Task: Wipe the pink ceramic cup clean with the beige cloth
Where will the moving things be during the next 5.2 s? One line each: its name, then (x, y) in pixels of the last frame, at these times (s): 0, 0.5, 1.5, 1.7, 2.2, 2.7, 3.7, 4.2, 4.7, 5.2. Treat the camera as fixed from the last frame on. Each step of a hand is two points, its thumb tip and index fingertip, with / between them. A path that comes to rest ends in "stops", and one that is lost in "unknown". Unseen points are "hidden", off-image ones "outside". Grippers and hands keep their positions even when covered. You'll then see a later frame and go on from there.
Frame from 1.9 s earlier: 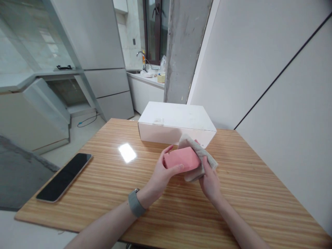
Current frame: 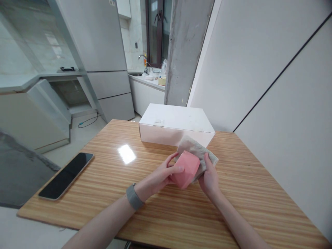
pink ceramic cup: (185, 169) (183, 172) (186, 172) (183, 170) (178, 170) (186, 166) (184, 163) (180, 160) (178, 157) (180, 159)
beige cloth: (200, 156) (197, 159) (197, 156) (196, 157) (188, 160) (198, 153) (200, 156) (197, 160) (195, 159) (198, 160)
left hand: (184, 168)/(182, 154) (183, 165)/(188, 162) (194, 183)/(181, 154) (188, 175)/(178, 153) (178, 156)/(178, 153) (193, 186)/(178, 149) (192, 181)/(174, 144) (185, 169)/(170, 146) (180, 162)/(169, 143) (187, 173)/(170, 146)
right hand: (204, 152)/(196, 149) (196, 164)/(191, 148) (198, 160)/(192, 149) (196, 163)/(191, 149) (188, 169)/(183, 152) (200, 156)/(191, 148) (202, 156)/(195, 145) (197, 163)/(190, 150) stops

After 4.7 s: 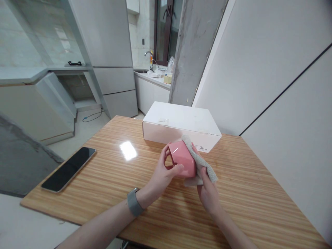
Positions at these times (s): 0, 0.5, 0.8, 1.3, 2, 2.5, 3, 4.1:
left hand: (184, 165)/(173, 144) (191, 177)/(174, 146) (184, 166)/(175, 147) (191, 179)/(177, 152) (180, 160)/(175, 146) (190, 178)/(178, 150) (183, 165)/(171, 145) (176, 155)/(182, 150)
right hand: (201, 165)/(193, 150) (202, 165)/(195, 150) (198, 174)/(188, 157) (200, 166)/(191, 154) (198, 174)/(188, 158) (200, 171)/(189, 157) (199, 171)/(188, 154) (197, 174)/(186, 157)

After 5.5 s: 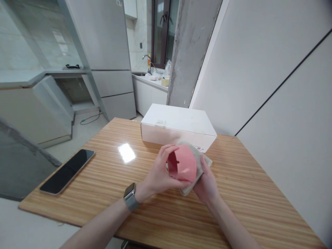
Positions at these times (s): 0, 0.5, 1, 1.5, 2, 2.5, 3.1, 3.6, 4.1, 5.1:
pink ceramic cup: (182, 165) (178, 166) (178, 158) (172, 155) (178, 158) (172, 155) (165, 149) (180, 161) (214, 166) (220, 169)
beige cloth: (199, 166) (199, 165) (199, 164) (199, 162) (200, 169) (191, 172) (208, 179) (242, 224) (238, 224) (238, 224)
left hand: (188, 182)/(180, 149) (185, 167)/(174, 153) (184, 172)/(172, 142) (164, 146)/(175, 147) (186, 174)/(162, 137) (179, 159)/(162, 140) (175, 156)/(161, 139) (187, 172)/(177, 147) (226, 182)/(215, 154) (168, 193)/(167, 202)

